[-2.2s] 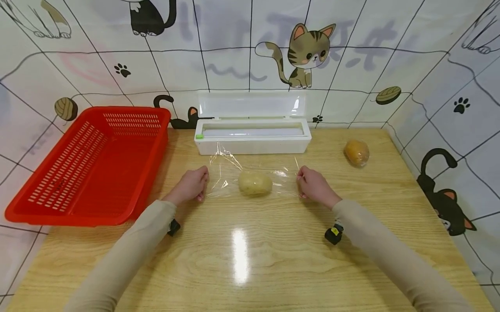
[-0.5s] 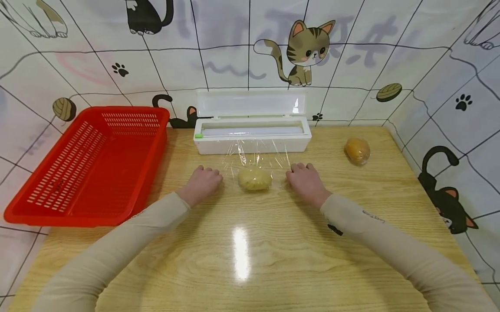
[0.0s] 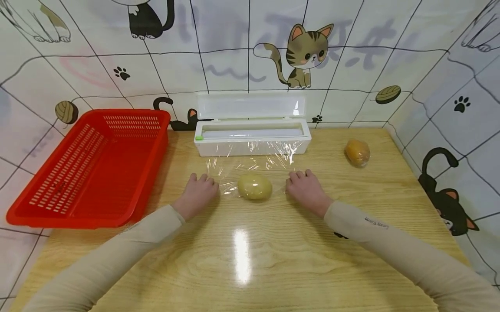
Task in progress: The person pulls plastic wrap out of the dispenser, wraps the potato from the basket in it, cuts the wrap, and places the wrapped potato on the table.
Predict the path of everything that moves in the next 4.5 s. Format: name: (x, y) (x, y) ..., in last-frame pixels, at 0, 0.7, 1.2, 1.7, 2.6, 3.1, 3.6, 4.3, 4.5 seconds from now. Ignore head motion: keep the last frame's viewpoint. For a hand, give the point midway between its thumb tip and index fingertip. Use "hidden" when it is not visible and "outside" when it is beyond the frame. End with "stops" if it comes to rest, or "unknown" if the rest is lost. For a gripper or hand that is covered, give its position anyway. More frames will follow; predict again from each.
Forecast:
pale yellow potato: (255, 186) (256, 186) (256, 186) (256, 185) (254, 172) (253, 167) (253, 161) stops
clear plastic wrap sheet: (253, 172) (252, 173) (252, 174) (253, 174) (253, 168) (249, 163) (248, 158) (244, 158) (243, 158)
left hand: (213, 190) (215, 189) (214, 192) (249, 190) (250, 173) (248, 165) (249, 159) (243, 158) (243, 157)
right hand: (298, 185) (296, 180) (296, 182) (272, 190) (265, 173) (263, 166) (262, 161) stops

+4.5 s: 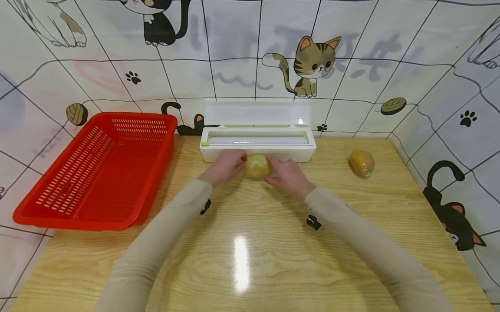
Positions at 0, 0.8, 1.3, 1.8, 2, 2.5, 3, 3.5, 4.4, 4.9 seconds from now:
clear plastic wrap sheet: (257, 163) (235, 172) stops
left hand: (249, 162) (213, 143) stops
right hand: (267, 168) (261, 160) (226, 147) (210, 148) (210, 149) (211, 148) (229, 145) (291, 147) (314, 148) (291, 152)

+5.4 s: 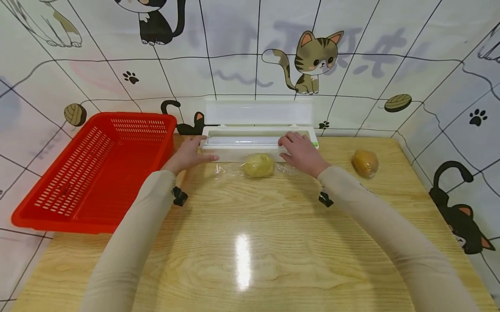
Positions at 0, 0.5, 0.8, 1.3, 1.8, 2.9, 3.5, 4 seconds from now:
pale yellow potato: (259, 166) (259, 166) (259, 166) (259, 166) (261, 169) (262, 165) (262, 171) (255, 180)
clear plastic wrap sheet: (257, 165) (257, 166) (257, 166) (260, 166) (261, 168) (261, 165) (264, 172) (255, 180)
left hand: (215, 148) (213, 153) (230, 161) (249, 164) (251, 167) (254, 164) (256, 170) (247, 184)
right hand: (283, 151) (283, 149) (285, 151) (284, 159) (280, 170) (286, 177) (281, 163) (269, 185)

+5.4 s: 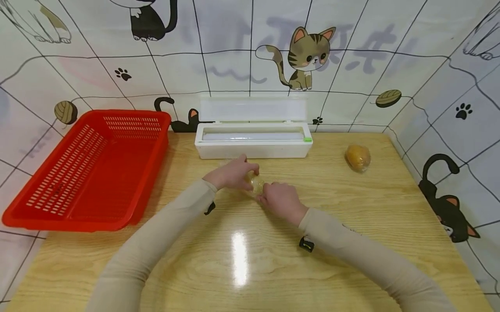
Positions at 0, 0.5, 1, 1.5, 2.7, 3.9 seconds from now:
right hand: (267, 200) (272, 202) (271, 198) (270, 187) (263, 176) (268, 187)

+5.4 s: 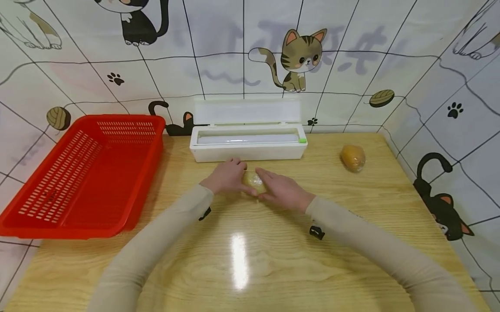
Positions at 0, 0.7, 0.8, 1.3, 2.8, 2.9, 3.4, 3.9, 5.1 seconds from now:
clear plastic wrap sheet: (252, 183) (243, 189) (243, 189) (243, 188) (250, 179) (250, 179) (249, 190) stops
left hand: (253, 182) (236, 202) (238, 203) (237, 199) (251, 196) (251, 197) (252, 191) (251, 181) (247, 183)
right hand: (261, 182) (252, 185) (253, 185) (252, 184) (250, 174) (250, 175) (251, 179) (249, 177) (253, 183)

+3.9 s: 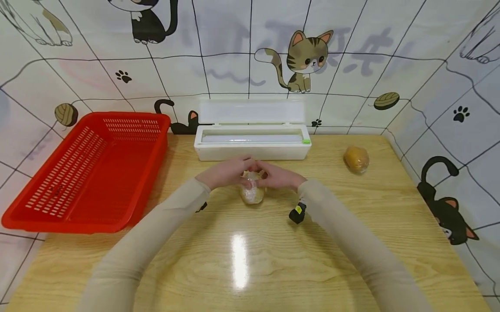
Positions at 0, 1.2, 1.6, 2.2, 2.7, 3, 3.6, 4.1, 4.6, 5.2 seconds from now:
pale yellow potato: (252, 188) (254, 190) (256, 191) (258, 193) (258, 193) (260, 193) (260, 191) stops
clear plastic wrap sheet: (252, 188) (254, 190) (256, 191) (258, 193) (258, 193) (260, 193) (260, 191) (262, 191) stops
left hand: (255, 181) (250, 183) (248, 183) (253, 189) (258, 194) (258, 192) (263, 183) stops
right hand: (253, 177) (257, 182) (255, 180) (256, 180) (257, 178) (258, 178) (263, 174) (266, 181) (269, 182) (265, 178)

